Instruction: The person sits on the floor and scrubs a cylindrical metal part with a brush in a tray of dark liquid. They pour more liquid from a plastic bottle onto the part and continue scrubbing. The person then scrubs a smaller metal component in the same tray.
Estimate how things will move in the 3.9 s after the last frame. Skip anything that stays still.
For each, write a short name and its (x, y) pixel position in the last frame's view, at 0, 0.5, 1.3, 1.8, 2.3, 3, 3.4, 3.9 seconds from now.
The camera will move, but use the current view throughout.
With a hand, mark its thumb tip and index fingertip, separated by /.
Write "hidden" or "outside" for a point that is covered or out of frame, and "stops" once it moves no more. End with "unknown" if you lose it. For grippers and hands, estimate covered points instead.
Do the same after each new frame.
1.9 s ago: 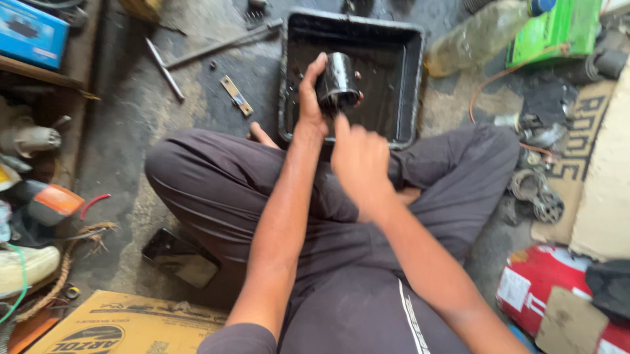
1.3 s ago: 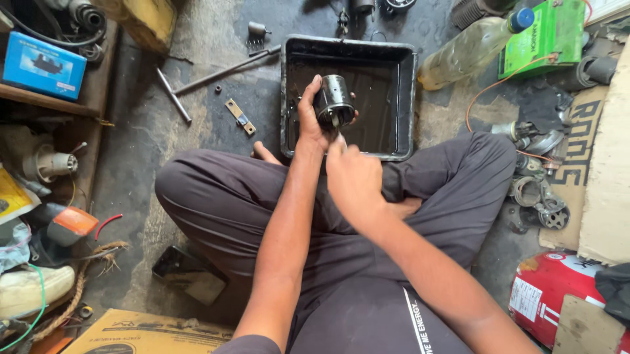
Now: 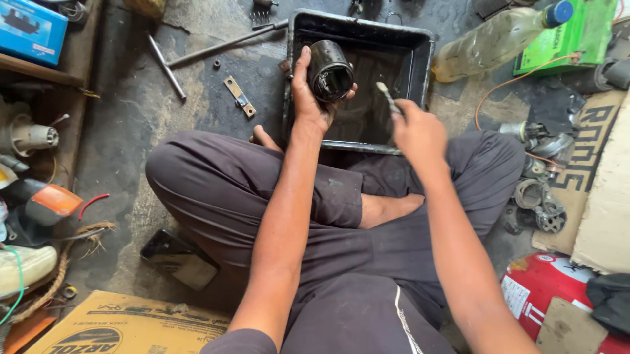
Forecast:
black cylindrical metal motor housing: (330, 71) (336, 73) (335, 78) (335, 73) (335, 74) (343, 83) (343, 86) (342, 80)
white toothbrush: (395, 108) (379, 128) (354, 117) (338, 110) (334, 113) (350, 122) (348, 116) (346, 114)
left hand: (303, 47)/(339, 57) (313, 51)/(342, 56) (313, 54)/(347, 58) (314, 51)/(344, 54) (311, 52)/(343, 54) (328, 61)/(345, 69) (331, 63)/(343, 70) (328, 58)/(346, 71)
right hand: (394, 116)/(397, 104) (386, 144)/(388, 129) (335, 121)/(336, 110) (340, 134)/(337, 104) (340, 132)/(337, 108) (353, 144)/(352, 115) (350, 141)/(352, 116) (346, 146)/(348, 117)

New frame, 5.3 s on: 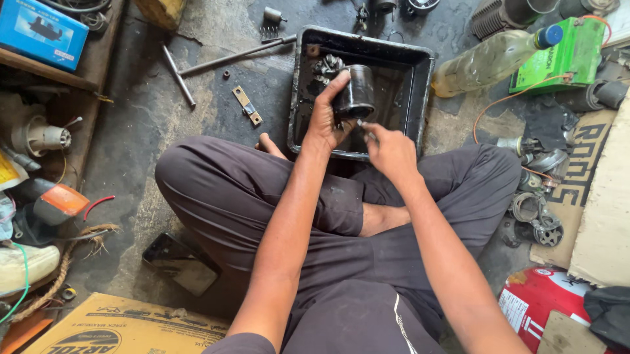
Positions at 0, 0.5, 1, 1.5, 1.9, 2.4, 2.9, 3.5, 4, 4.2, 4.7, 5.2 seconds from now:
white toothbrush: (372, 136) (372, 143) (349, 120) (342, 124) (350, 123) (355, 134) (360, 145) (378, 137) (348, 137) (346, 135) (349, 135) (354, 127)
left hand: (343, 74)/(354, 75) (342, 72)/(356, 74) (338, 78)/(357, 80) (336, 79)/(355, 78) (338, 77)/(350, 80) (345, 80)/(351, 85) (341, 75)/(350, 75) (331, 69)/(344, 71) (328, 70)/(343, 71) (331, 72)/(349, 74) (334, 72)/(343, 69) (334, 78)/(351, 82)
right hand: (368, 136)/(366, 126) (377, 161)/(378, 146) (350, 138)/(350, 131) (343, 133)/(343, 125) (350, 134)/(352, 122) (353, 136)/(357, 127) (369, 164)/(368, 147) (381, 147)/(379, 135) (351, 156)/(355, 134) (351, 154)/(356, 135) (355, 155)/(358, 141) (356, 134)/(353, 122)

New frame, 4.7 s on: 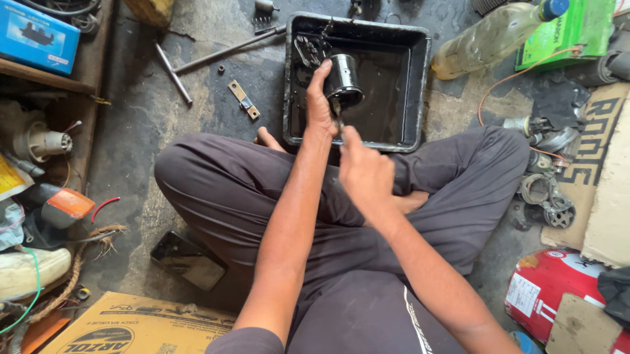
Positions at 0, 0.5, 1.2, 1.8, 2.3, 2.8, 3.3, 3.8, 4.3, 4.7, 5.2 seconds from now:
white toothbrush: (342, 127) (347, 118) hidden hidden hidden (374, 114) (384, 135) (340, 118) hidden hidden hidden
left hand: (324, 62)/(333, 59) (324, 69)/(342, 71) (330, 69)/(347, 77) (319, 69)/(334, 69) (320, 76)/(334, 75) (325, 73)/(352, 66) (323, 65)/(334, 66) (322, 67)/(332, 68) (325, 66)/(334, 69) (328, 66)/(334, 68) (328, 70)/(336, 73)
right hand: (349, 146)/(351, 132) (348, 125)/(345, 113) (352, 121)/(353, 119) (357, 133)/(357, 117) (352, 125)/(353, 108) (381, 120)/(376, 106) (389, 148)/(389, 135) (343, 142)/(341, 116) (339, 134)/(342, 122) (347, 137)/(349, 121) (349, 137)/(349, 124)

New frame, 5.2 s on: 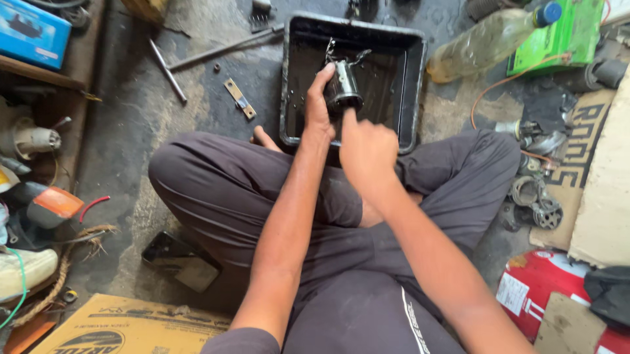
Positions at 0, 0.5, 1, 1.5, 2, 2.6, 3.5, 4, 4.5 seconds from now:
white toothbrush: hidden (343, 110) (344, 132) (369, 117) (384, 104) (367, 125) (341, 123) (355, 108) (379, 111)
left hand: (330, 68)/(338, 71) (331, 65)/(342, 69) (323, 62)/(333, 64) (323, 63)/(333, 65) (321, 59)/(331, 63) (328, 63)/(335, 59) (331, 66)/(345, 64) (334, 72)/(342, 73) (330, 68)/(343, 67)
right hand: (351, 135)/(351, 122) (348, 131)/(347, 118) (353, 146)/(352, 124) (382, 123)/(380, 119) (388, 111)/(392, 105) (374, 144)/(373, 128) (348, 139)/(348, 111) (356, 131)/(355, 113) (381, 123)/(382, 111)

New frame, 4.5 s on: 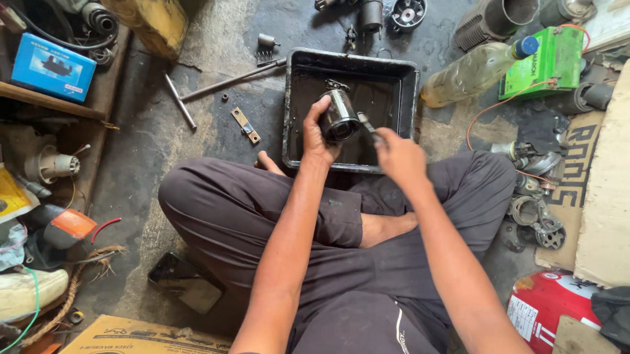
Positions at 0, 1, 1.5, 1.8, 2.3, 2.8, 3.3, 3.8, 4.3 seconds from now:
black cylindrical metal motor housing: (339, 116) (344, 117) (346, 117) (349, 120) (350, 117) (357, 126) stops
white toothbrush: (375, 135) (348, 146) (358, 138) (359, 142) (404, 159) (399, 161) stops
clear plastic bottle with blue cap: (472, 75) (472, 75) (472, 75) (472, 75) (472, 75) (475, 64) (546, 112) (508, 125) (505, 130)
left hand: (325, 97)/(338, 95) (337, 102)/(338, 98) (348, 106)/(339, 99) (350, 107)/(342, 102) (355, 109)/(347, 96) (352, 116)/(362, 112) (341, 107)/(347, 107) (350, 110)/(354, 108) (349, 110)/(350, 110)
right hand: (378, 146)/(378, 134) (354, 155)/(352, 145) (362, 167)/(360, 145) (360, 167)/(357, 141) (408, 170)/(412, 157) (481, 76)/(436, 68) (539, 124)/(531, 100) (472, 135)/(504, 105) (470, 140)/(503, 108)

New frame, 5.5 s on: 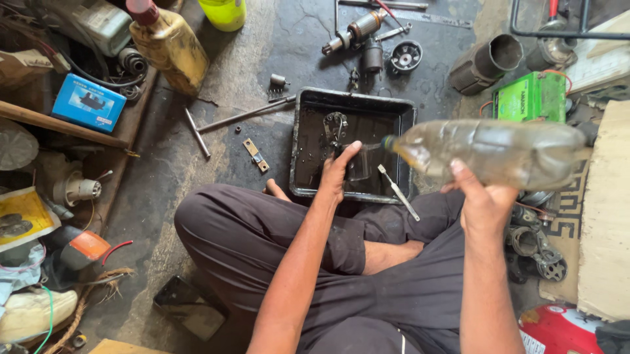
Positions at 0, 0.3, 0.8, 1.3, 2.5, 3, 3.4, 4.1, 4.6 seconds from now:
clear plastic bottle with blue cap: (489, 153) (482, 157) (493, 154) (494, 160) (487, 171) (488, 176) (492, 169) (494, 177) (499, 178)
left hand: (356, 147)/(358, 147) (357, 147)/(355, 147) (354, 149)/(354, 145) (352, 145)/(358, 144) (361, 153)/(356, 144) (345, 138)/(359, 144) (351, 140)/(359, 146) (360, 149)/(357, 146) (356, 149)/(357, 147)
right hand: (459, 167)/(488, 142) (455, 173)/(483, 147) (464, 167)/(492, 145) (463, 172)/(501, 148) (463, 181)/(503, 158) (461, 184)/(496, 164) (464, 182)/(502, 162) (464, 189)/(508, 168) (470, 186)/(510, 168)

